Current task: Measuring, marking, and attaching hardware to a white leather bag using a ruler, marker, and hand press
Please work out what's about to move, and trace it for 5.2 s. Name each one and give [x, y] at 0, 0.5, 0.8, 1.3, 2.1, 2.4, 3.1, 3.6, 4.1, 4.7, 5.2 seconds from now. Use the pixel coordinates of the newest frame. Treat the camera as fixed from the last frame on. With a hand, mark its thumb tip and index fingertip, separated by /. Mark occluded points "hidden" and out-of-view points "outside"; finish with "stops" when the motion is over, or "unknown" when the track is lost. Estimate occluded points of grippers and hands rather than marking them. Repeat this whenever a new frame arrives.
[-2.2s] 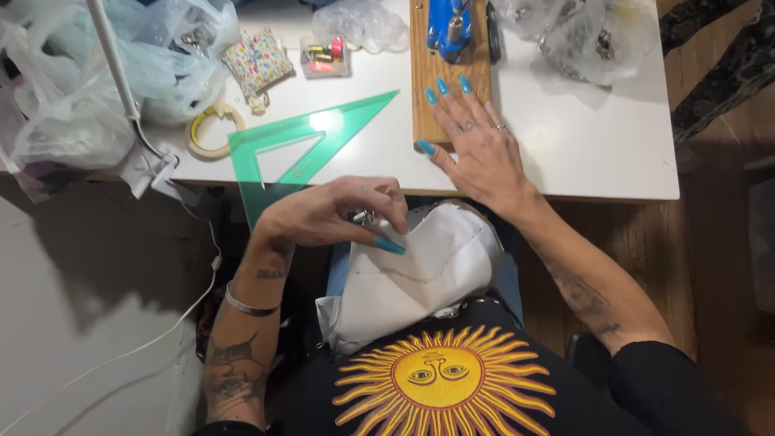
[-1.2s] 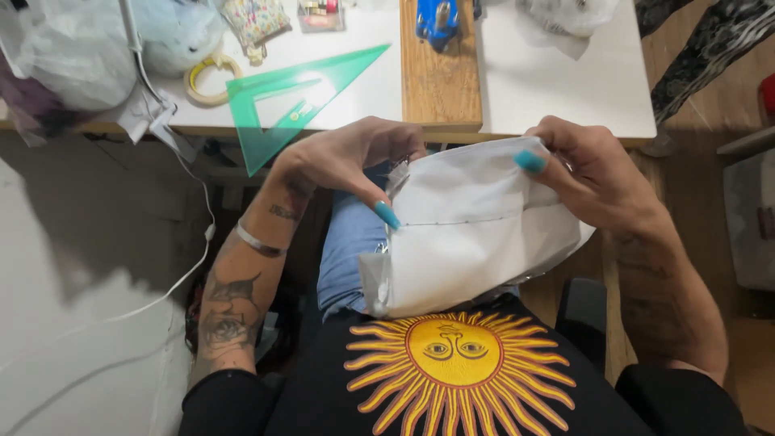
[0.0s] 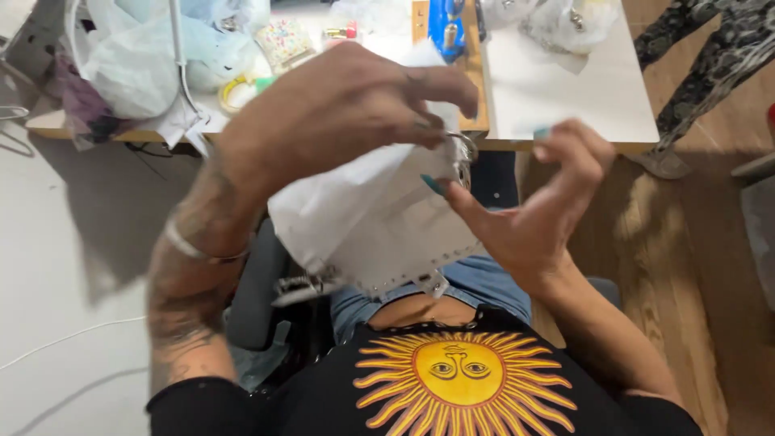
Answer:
white leather bag: [375, 206] [522, 174] [526, 171] [502, 180] [512, 132] [500, 108] [474, 42] [455, 75] [456, 73] [395, 163] [437, 136]
left hand: [439, 132]/[431, 134] [564, 179]/[552, 50] [538, 201]/[497, 102] [474, 123]/[491, 98] [473, 97]/[487, 78] [493, 100]/[479, 66] [457, 26]/[460, 34] [429, 36]/[439, 34] [439, 40]/[440, 41] [348, 130]/[335, 113] [326, 92]/[307, 53]
right hand: [446, 180]/[540, 144] [567, 110]/[557, 55] [530, 84]/[543, 62] [539, 113]/[529, 83] [549, 115]/[568, 119] [555, 93]/[544, 92] [512, 60]/[515, 64] [460, 30]/[462, 27] [481, 44]/outside [438, 237]/[448, 194] [504, 107]/[493, 94]

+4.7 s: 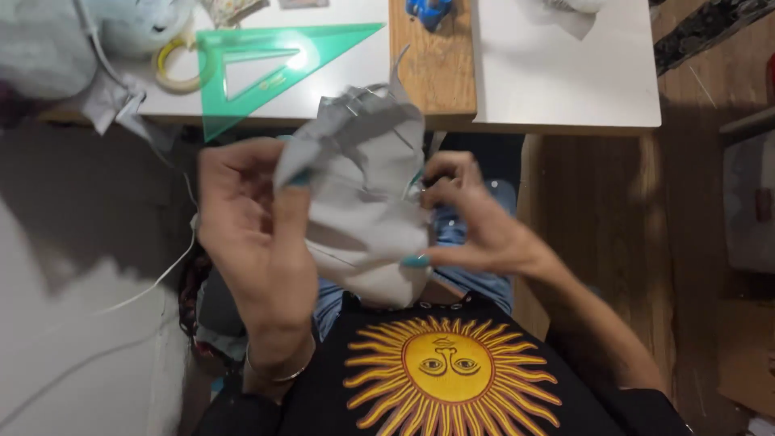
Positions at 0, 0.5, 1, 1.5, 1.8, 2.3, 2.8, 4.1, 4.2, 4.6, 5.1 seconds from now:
white leather bag: [361, 194] [408, 178] [483, 111] [432, 95] [443, 171] [424, 199] [447, 109] [443, 41] stops
left hand: [296, 174]/[279, 150] [260, 136]/[226, 89] [376, 119]/[380, 112] [421, 71]/[437, 54] [408, 117]/[413, 95] [400, 156]/[412, 131] [423, 8]/outside outside outside outside outside
right hand: [413, 264]/[424, 213] [491, 128]/[479, 113] [555, 30]/[548, 14] [501, 108]/[457, 76] [513, 134]/[485, 113] [517, 135]/[497, 124] [448, 3]/outside outside outside outside outside

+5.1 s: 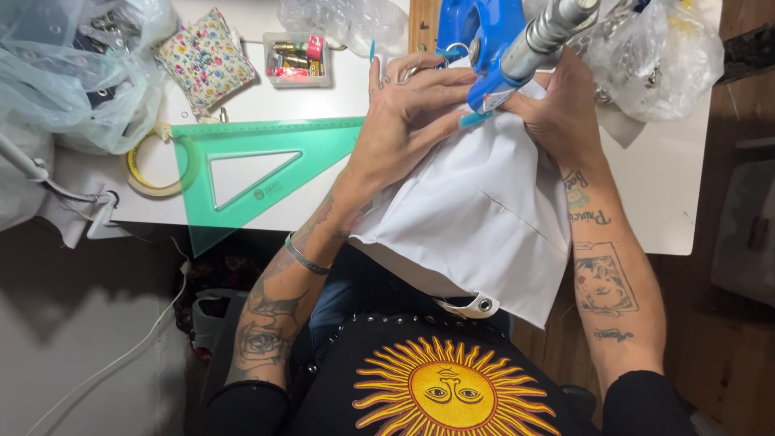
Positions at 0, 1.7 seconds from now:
right hand: [481, 86]/[502, 48] outside

